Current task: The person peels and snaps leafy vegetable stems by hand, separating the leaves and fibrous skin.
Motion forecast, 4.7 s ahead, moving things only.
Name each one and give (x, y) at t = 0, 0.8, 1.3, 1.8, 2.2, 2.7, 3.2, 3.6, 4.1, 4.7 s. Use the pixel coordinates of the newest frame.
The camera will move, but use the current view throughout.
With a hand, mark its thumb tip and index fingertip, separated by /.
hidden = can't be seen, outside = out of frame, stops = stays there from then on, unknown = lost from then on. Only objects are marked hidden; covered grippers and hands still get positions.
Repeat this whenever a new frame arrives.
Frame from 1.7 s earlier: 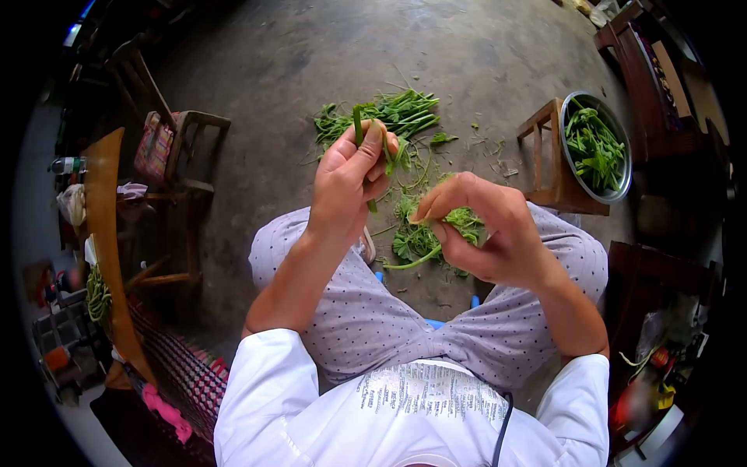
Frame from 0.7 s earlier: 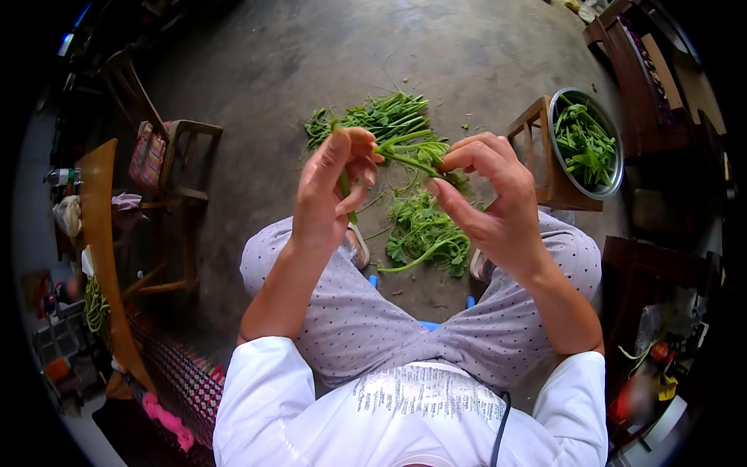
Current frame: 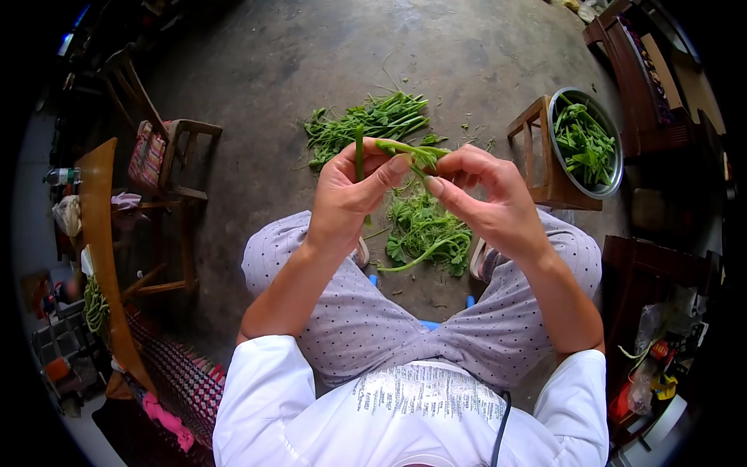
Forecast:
short leafy vegetable shoot: (413, 155) (500, 159) (623, 140) (562, 140) (498, 147) (464, 147) (469, 172) (455, 162) (452, 155) (453, 155)
snapped green stem piece: (360, 166) (488, 148) hidden hidden hidden hidden hidden hidden hidden hidden
left hand: (396, 157)/(396, 150) (496, 148)/(513, 135) (586, 88)/(585, 99) (551, 126)/(551, 127) (484, 142)/(483, 136) (455, 145)/(456, 142) (464, 176)/(463, 170) (437, 155)/(440, 151) (437, 155)/(443, 149) (440, 159)/(444, 161)
right hand: (431, 189)/(432, 175) (493, 178)/(490, 167) (625, 146)/(613, 131) (587, 157)/(584, 153) (514, 160)/(513, 150) (481, 162)/(484, 154) (532, 115)/(517, 112) (518, 167)/(523, 168) (468, 174)/(466, 162) (467, 175)/(468, 166)

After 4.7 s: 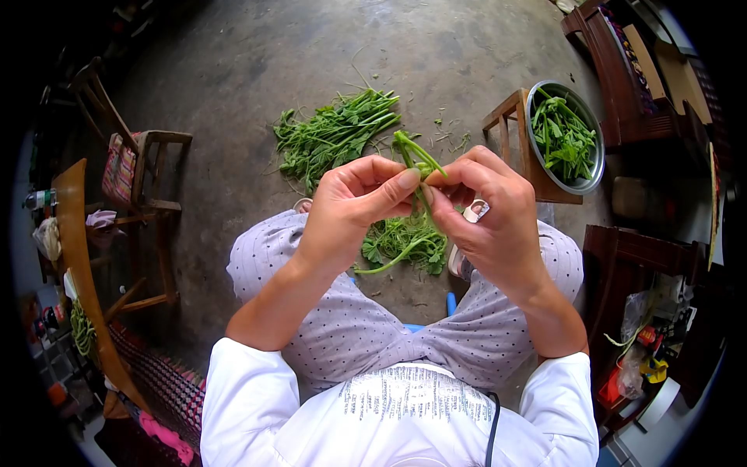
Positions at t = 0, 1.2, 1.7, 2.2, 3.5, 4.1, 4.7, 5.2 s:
short leafy vegetable shoot: (421, 170) (437, 196) (437, 209) (423, 189) (407, 185) (411, 183) (412, 185) (411, 178)
left hand: (407, 176)/(412, 176) (421, 194)/(427, 190) (422, 202)/(427, 199) (419, 202)/(416, 192) (380, 177)/(394, 175) (399, 182)/(405, 173) stops
right hand: (437, 193)/(438, 183) (479, 152)/(454, 148) (515, 125)/(486, 120) (427, 186)/(429, 164) (452, 196)/(449, 181) (425, 197)/(424, 187) (422, 198)/(423, 189) (426, 188)/(428, 180)

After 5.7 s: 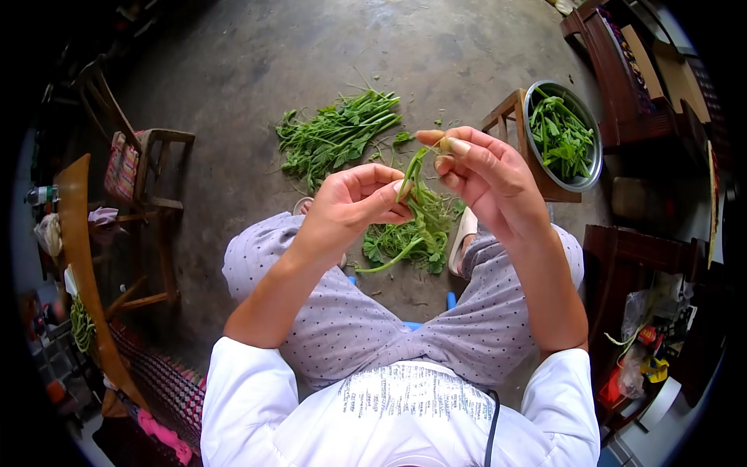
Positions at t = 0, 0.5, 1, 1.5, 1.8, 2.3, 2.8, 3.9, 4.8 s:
short leafy vegetable shoot: (417, 189) (419, 199) (418, 195) (395, 191) (398, 186) (405, 190) (394, 189) (398, 191) (410, 203)
left hand: (398, 181)/(407, 179) (402, 195)/(409, 191) (406, 197)/(406, 194) (384, 177)/(398, 168) (387, 175)/(403, 158) (390, 170)/(402, 161) (388, 181)/(394, 183) (397, 187)/(397, 191) (392, 187)/(406, 192)
right hand: (463, 142)/(442, 140) (445, 170)/(449, 154) (429, 182)/(437, 170) (483, 133)/(483, 125) (420, 190)/(425, 183) (423, 189)/(417, 190) (415, 194)/(412, 187) (415, 199)/(418, 191) (444, 170)/(447, 175)

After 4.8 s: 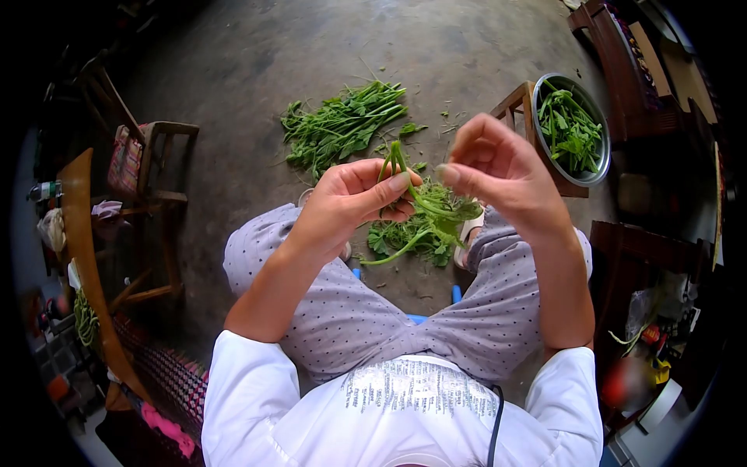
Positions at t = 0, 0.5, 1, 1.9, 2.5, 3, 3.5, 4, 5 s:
short leafy vegetable shoot: (418, 193) (410, 183) (407, 181) (416, 200) (409, 184) (408, 185) (410, 186) (409, 185) (405, 181)
left hand: (399, 176)/(413, 182) (397, 167)/(410, 164) (399, 167)/(412, 165) (403, 177)/(415, 176) (398, 165)/(414, 156) (397, 163)/(416, 154) (397, 163)/(413, 155) (395, 163)/(412, 155) (388, 162)/(398, 151)
right hand: (453, 159)/(456, 164) (421, 185)/(419, 177) (423, 182)/(423, 178) (483, 129)/(473, 142) (424, 176)/(420, 163) (423, 170)/(421, 162) stops

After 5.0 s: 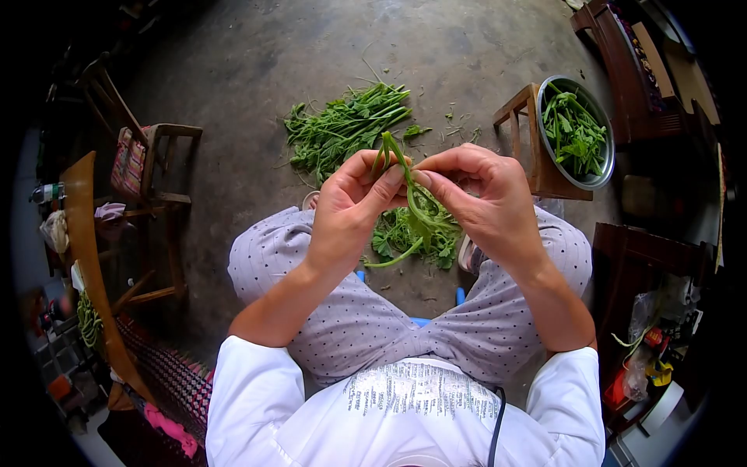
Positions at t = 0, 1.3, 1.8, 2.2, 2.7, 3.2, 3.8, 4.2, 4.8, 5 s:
short leafy vegetable shoot: (410, 189) (410, 184) (401, 191) (402, 189) (594, 99) hidden hidden hidden hidden hidden
long leafy vegetable shoot: hidden hidden hidden hidden hidden hidden (371, 116) (363, 87) (424, 127) (419, 144)
left hand: (393, 171)/(403, 159) (404, 177)/(406, 167) (399, 176)/(411, 168) (396, 173)/(404, 157) (604, 112)/(570, 75) (362, 126)/(361, 120) (378, 113)/(377, 107) (347, 62)/(360, 51) (399, 126)/(394, 101) (379, 116)/(382, 91)
right hand: (425, 178)/(423, 169) (424, 178)/(428, 165) (501, 122)/(490, 132) (438, 184)/(434, 180) (437, 221)/(437, 213) (435, 231)/(417, 211) (432, 221)/(427, 212) (432, 151)/(430, 138) (429, 176)/(430, 164) (418, 172)/(408, 168)

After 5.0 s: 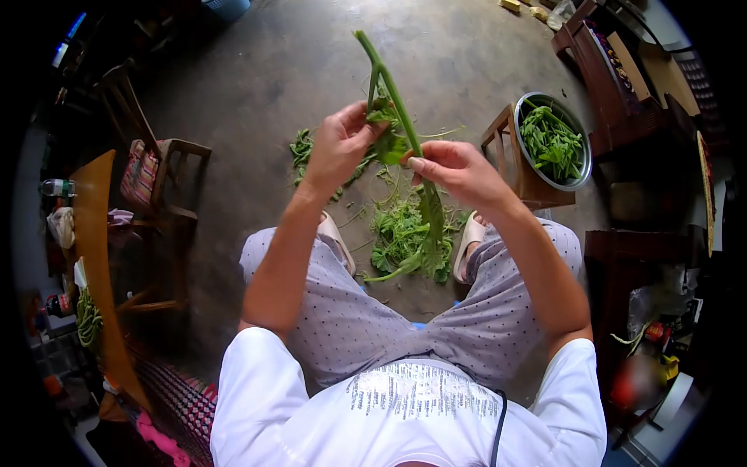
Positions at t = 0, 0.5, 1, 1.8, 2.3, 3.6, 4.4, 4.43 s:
long leafy vegetable shoot: (412, 142) (399, 148) (392, 151) (393, 149) (397, 151) (376, 175) (384, 162) (384, 162)
left hand: (382, 122)/(383, 105) (401, 146)/(400, 146) (390, 143)/(397, 138) (400, 158)/(400, 142) (404, 161)/(404, 146) (378, 175)/(385, 172) (388, 171)/(391, 158) (388, 171)/(392, 158)
right hand: (412, 162)/(404, 162) (407, 160)/(394, 166) (411, 174)/(409, 175) (415, 179)/(414, 175) (414, 183)/(418, 178) (595, 109)/(585, 99) (404, 189)/(404, 186) (404, 190)/(404, 186)

